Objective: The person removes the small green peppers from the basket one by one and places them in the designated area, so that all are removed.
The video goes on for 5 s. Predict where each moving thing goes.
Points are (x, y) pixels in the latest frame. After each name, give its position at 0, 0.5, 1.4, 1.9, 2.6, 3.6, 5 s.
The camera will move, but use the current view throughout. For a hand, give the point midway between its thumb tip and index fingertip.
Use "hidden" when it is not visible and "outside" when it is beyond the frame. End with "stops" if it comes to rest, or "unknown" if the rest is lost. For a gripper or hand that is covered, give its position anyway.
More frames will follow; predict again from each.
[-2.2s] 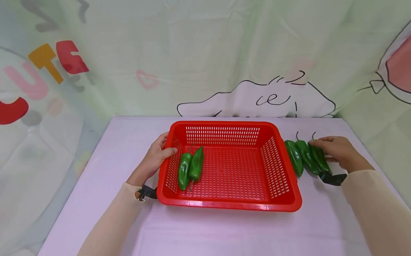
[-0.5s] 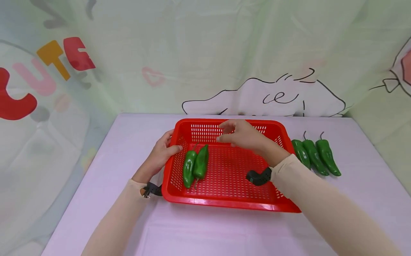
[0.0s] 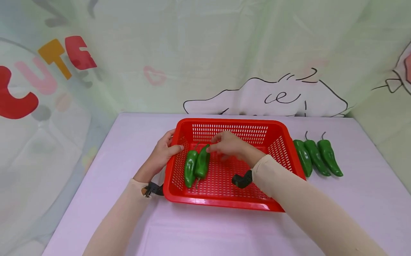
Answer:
green pepper: (202, 164) (203, 164) (208, 163) (210, 163) (213, 155) (234, 145) (278, 143)
right hand: (218, 146) (213, 154) (213, 161) (215, 160) (218, 152) (239, 140) (284, 135)

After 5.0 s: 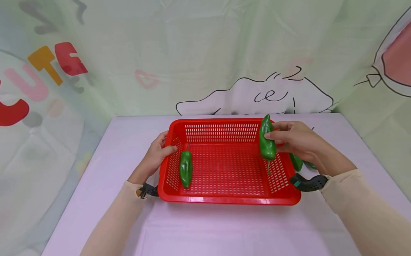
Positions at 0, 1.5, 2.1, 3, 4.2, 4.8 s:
green pepper: (267, 139) (307, 167) (307, 183) (304, 187) (301, 181) (301, 181)
right hand: (273, 131) (315, 160) (316, 174) (312, 176) (304, 142) (261, 129)

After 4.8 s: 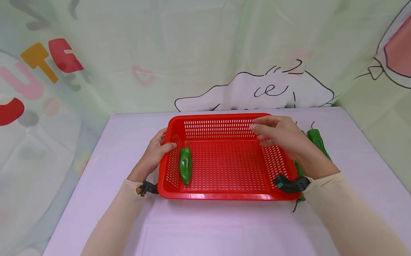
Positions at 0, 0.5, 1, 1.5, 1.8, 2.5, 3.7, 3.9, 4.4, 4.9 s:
green pepper: (186, 165) (186, 165) (186, 165) (186, 165) (186, 165) (186, 165) (185, 168) (188, 164) (195, 159) (207, 153)
right hand: (261, 124) (240, 123) (227, 125) (216, 130) (209, 134) (198, 148) (190, 156) (193, 152) (201, 146) (215, 139)

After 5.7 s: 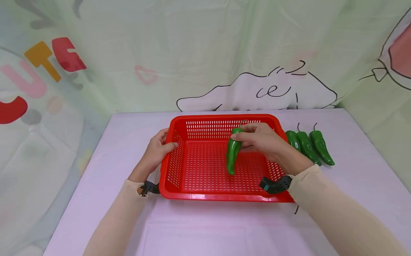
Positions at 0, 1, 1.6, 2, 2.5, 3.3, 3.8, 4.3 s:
green pepper: (233, 150) (270, 148) (289, 148) (304, 154) (316, 170) (318, 181) (317, 185) (316, 184)
right hand: (242, 134) (282, 130) (303, 132) (318, 140) (328, 155) (326, 167) stops

